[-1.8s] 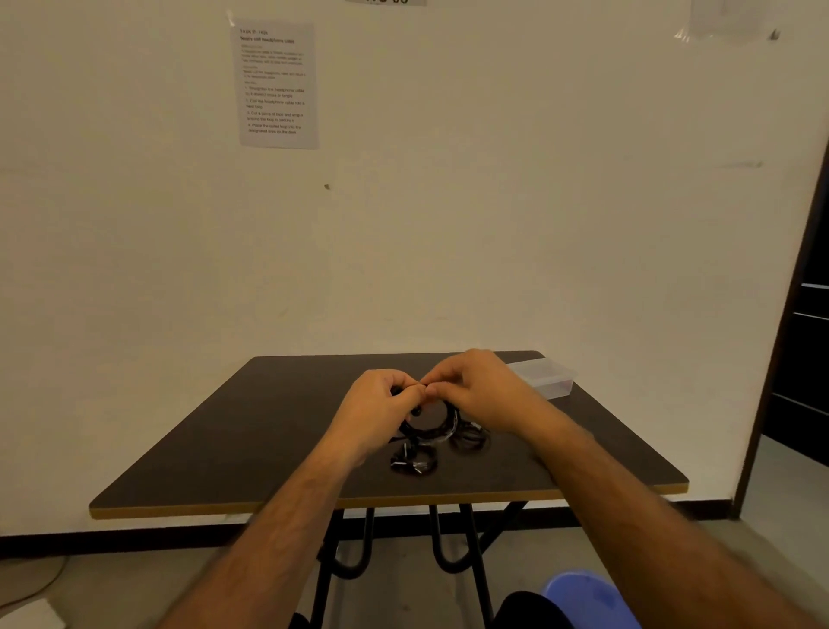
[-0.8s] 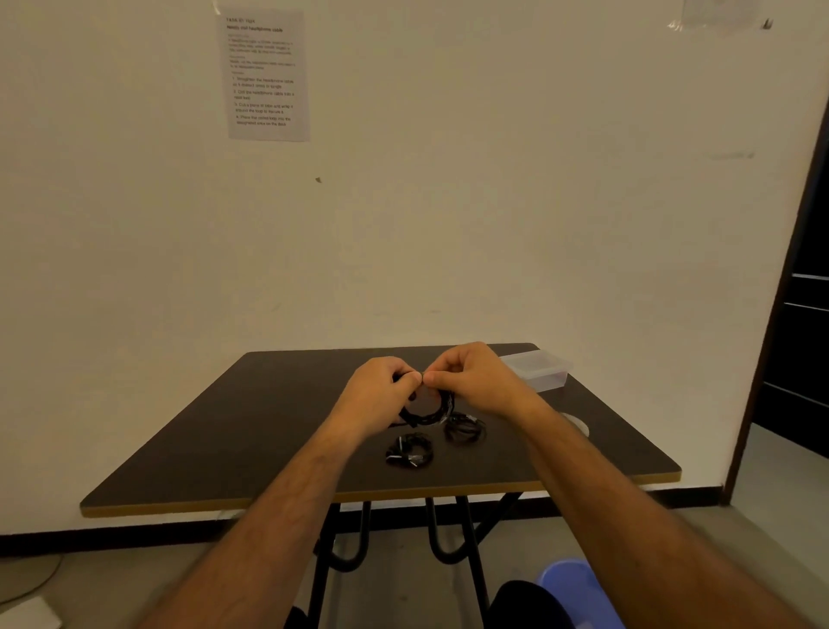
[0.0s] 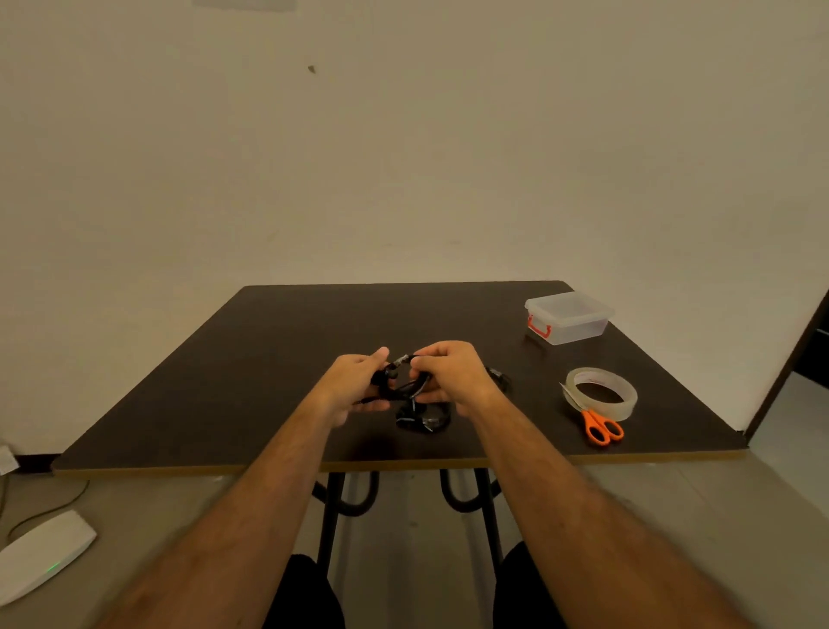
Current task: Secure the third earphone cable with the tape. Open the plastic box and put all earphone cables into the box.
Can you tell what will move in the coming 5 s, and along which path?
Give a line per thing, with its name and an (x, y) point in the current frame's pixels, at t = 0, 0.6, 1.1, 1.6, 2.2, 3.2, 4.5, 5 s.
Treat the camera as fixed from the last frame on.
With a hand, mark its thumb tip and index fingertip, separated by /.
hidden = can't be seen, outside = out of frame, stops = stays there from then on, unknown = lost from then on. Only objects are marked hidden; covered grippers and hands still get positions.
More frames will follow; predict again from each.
coiled black earphone cable: (400, 379) (376, 384) (372, 380) (372, 380) (372, 380) (372, 380) (379, 389) (374, 344)
clear plastic box with red latches: (567, 323) (567, 323) (567, 323) (558, 320) (424, 338) (411, 339) stops
clear plastic lid: (569, 307) (569, 307) (569, 307) (555, 309) (424, 323) (502, 271) (538, 333) (538, 333)
left hand: (387, 349)/(395, 367) (365, 356)/(353, 376) (481, 299)/(476, 310) (538, 308)/(522, 311) (394, 332)/(384, 333) (402, 291)/(398, 284) (364, 367)/(356, 382) (351, 330)/(358, 345)
right hand: (415, 362)/(411, 360) (380, 364)/(386, 367) (537, 289)/(542, 292) (582, 303)/(590, 306) (442, 324)/(459, 325) (520, 273)/(524, 269) (390, 377)/(403, 367) (390, 326)/(398, 328)

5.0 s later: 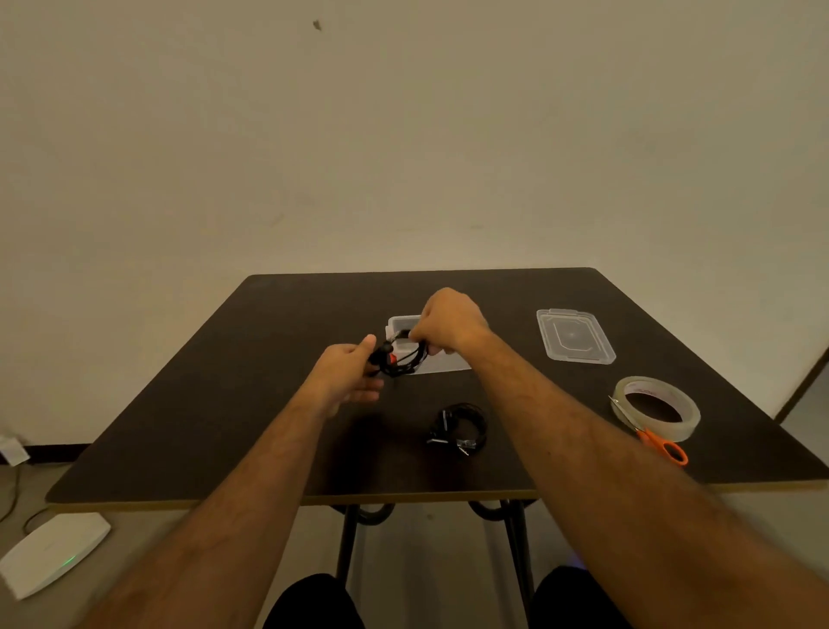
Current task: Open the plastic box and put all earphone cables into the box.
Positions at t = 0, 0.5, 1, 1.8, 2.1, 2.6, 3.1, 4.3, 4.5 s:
coiled black earphone cable: (399, 355) (445, 320) (444, 336) (448, 337) (448, 337) (448, 337) hidden hidden hidden
coiled black earphone cable: (518, 391) (518, 391) (518, 391) (516, 390) (516, 390) (445, 313) (421, 340) hidden hidden
coiled black earphone cable: (457, 429) (457, 429) (457, 429) (457, 429) (457, 429) (457, 429) (457, 429) (463, 429) (464, 410)
left hand: (373, 338)/(380, 354) (414, 298)/(413, 314) (429, 317)/(422, 322) (507, 372)/(492, 385) (503, 372)/(490, 385) (419, 295)/(421, 304) (405, 323)/(401, 324) (451, 403)/(446, 411) (447, 384)/(446, 386)
right hand: (416, 333)/(424, 334) (461, 306)/(468, 311) (455, 322)/(462, 321) (528, 381)/(539, 376) (532, 368)/(539, 369) (461, 295)/(464, 299) (435, 330)/(440, 322) (471, 407)/(476, 405) (470, 381)/(476, 380)

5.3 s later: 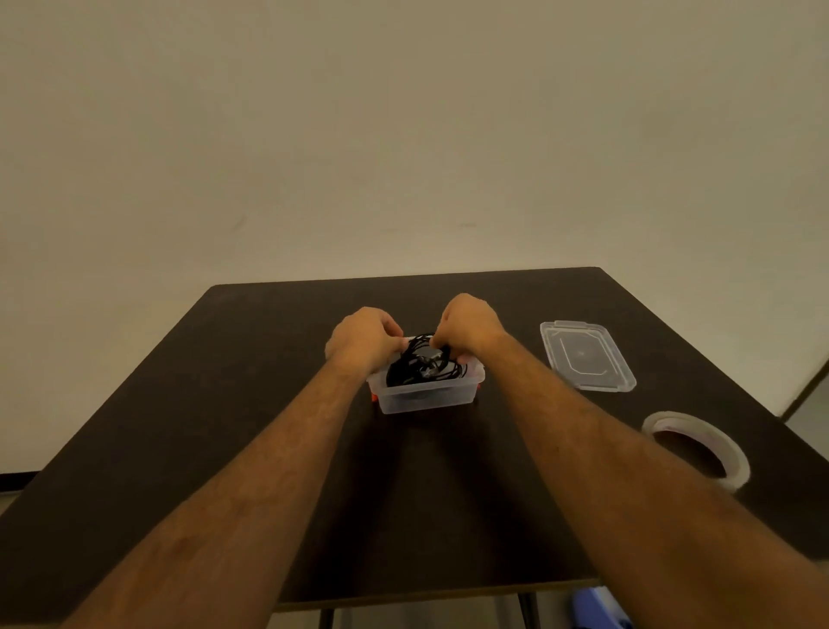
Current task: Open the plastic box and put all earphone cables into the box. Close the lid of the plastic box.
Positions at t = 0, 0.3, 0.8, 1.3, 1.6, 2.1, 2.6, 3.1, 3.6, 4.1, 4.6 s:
clear plastic box with red latches: (426, 377) (426, 377) (426, 374) (442, 413) (452, 440) (455, 452) stops
clear plastic lid: (587, 355) (587, 355) (587, 355) (587, 355) (587, 355) (587, 355) (587, 355) (567, 357) (535, 306) (484, 337) (453, 413)
left hand: (405, 339)/(403, 337) (407, 353)/(402, 350) (370, 342)/(369, 344) (382, 398)/(381, 388) (384, 425)/(378, 404) (382, 445)/(378, 426) (395, 388)/(384, 372) (471, 332)/(466, 326) (457, 322)/(443, 303) (418, 328)/(416, 327) (398, 410)/(388, 433)
right hand: (432, 341)/(442, 344) (435, 339)/(444, 342) (469, 337)/(471, 343) (499, 387)/(490, 399) (518, 417)/(507, 422) (526, 432)/(519, 422) (569, 378)/(574, 366) (554, 386)/(559, 372) (594, 299)/(581, 313) (567, 282)/(550, 290) (519, 401)/(509, 406)

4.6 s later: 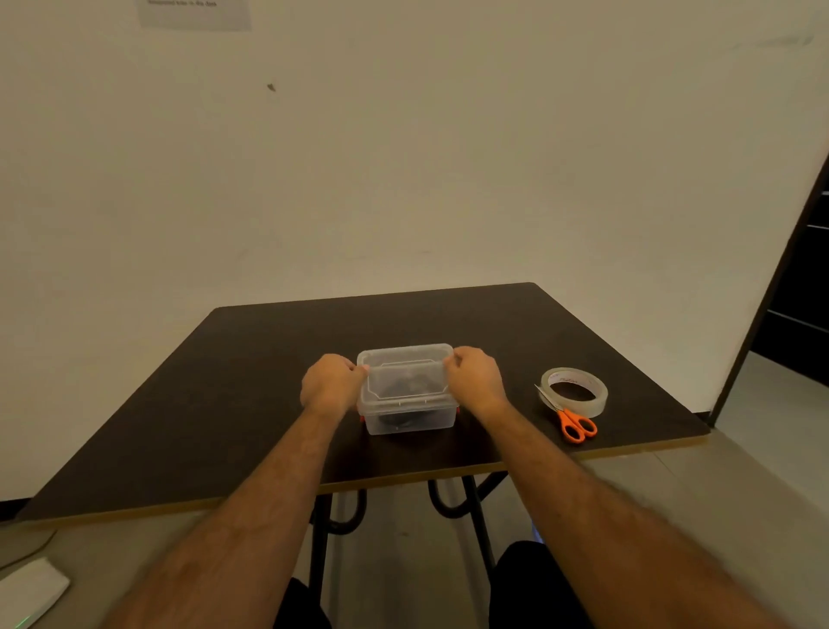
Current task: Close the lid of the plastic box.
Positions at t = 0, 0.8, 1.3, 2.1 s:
clear plastic box with red latches: (408, 402) (409, 405) (410, 401) (535, 324)
clear plastic lid: (407, 372) (406, 386) (409, 381) (535, 310)
left hand: (366, 366)/(359, 383) (365, 378)/(362, 396) (362, 383)/(364, 391) (500, 305)/(499, 312)
right hand: (450, 356)/(445, 363) (447, 371)/(443, 384) (452, 377)/(456, 377) (578, 312)/(576, 315)

